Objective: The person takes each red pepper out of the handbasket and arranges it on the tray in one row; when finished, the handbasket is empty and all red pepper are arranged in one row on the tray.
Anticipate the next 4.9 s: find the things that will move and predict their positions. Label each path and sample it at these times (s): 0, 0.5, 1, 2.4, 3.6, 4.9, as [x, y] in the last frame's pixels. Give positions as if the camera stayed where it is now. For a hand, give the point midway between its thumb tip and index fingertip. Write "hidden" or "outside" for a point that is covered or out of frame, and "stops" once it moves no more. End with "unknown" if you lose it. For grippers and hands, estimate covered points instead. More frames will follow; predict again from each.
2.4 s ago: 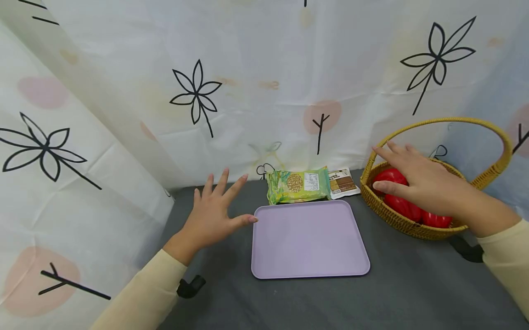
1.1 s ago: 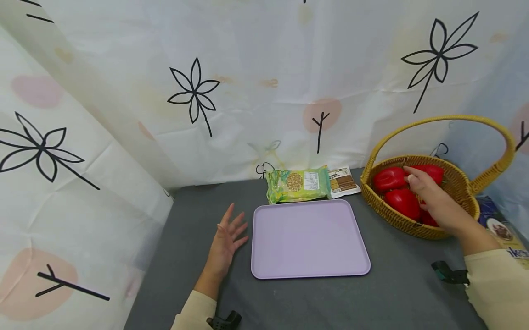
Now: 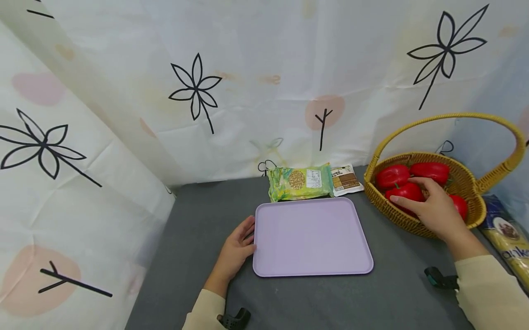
red bell pepper: [405, 195] [405, 192] [405, 188] [315, 205] [272, 209] [262, 205]
right hand: [405, 187] [412, 183] [408, 181] [317, 204] [272, 206] [261, 202]

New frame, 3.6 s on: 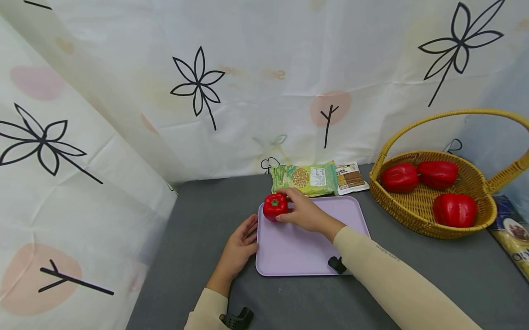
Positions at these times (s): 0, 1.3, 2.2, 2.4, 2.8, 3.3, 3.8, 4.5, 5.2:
red bell pepper: [275, 207] [265, 203] stops
right hand: [275, 204] [264, 200] [283, 196] [293, 194] [314, 191] [347, 185] [386, 179] [456, 170] [497, 169]

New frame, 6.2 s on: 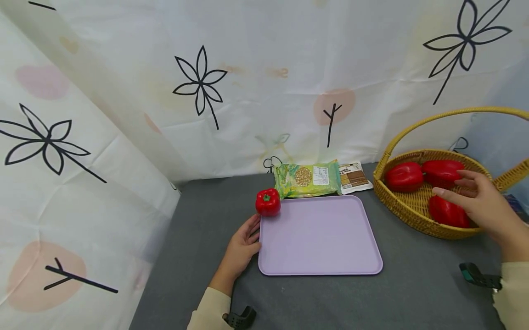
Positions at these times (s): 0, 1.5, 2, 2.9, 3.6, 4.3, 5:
red bell pepper: [450, 210] [444, 189] [437, 187] [378, 196] [334, 216] [321, 211] [306, 203]
right hand: [456, 180] [454, 181] [443, 181] [387, 193] [337, 215] [322, 211] [307, 202]

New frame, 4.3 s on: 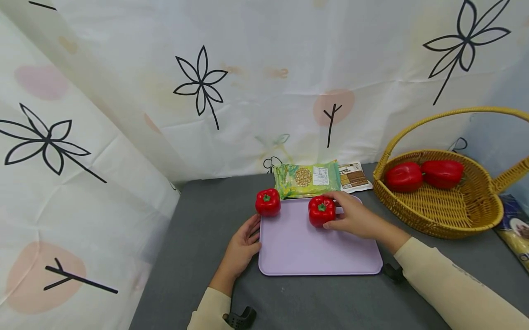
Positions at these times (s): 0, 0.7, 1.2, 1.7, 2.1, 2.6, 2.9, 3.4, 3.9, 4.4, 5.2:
red bell pepper: [322, 211] [306, 203] [300, 199] [294, 199] stops
right hand: [323, 211] [307, 202] [300, 196] [294, 196] [293, 197] [293, 195] [299, 191] [320, 180] [357, 170] [412, 151] [443, 143]

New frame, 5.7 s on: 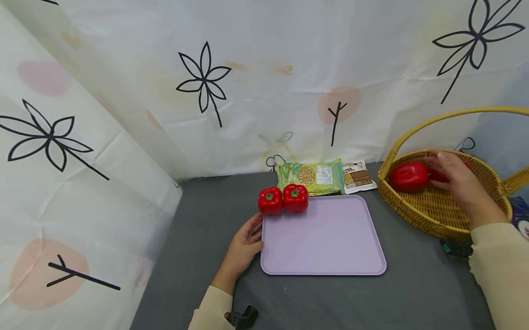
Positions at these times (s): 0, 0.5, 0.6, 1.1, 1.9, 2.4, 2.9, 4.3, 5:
red bell pepper: [409, 177] [407, 179] [407, 179] [403, 180] [415, 178] [413, 174] [410, 173] [352, 196] [336, 201]
right hand: [434, 154] [412, 179] [411, 180] [411, 178] [413, 172] [415, 167] [414, 167] [352, 193] [334, 199]

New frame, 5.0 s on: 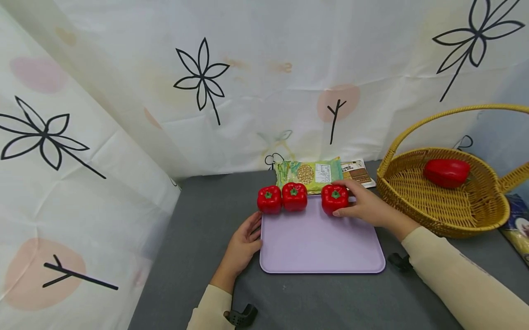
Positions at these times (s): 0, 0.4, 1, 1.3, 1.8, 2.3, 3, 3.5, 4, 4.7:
red bell pepper: [335, 199] [329, 195] [324, 194] stops
right hand: [333, 198] [327, 195] [322, 192] [319, 192] [318, 193] [318, 193] [328, 179] [353, 169] [386, 164] [423, 160]

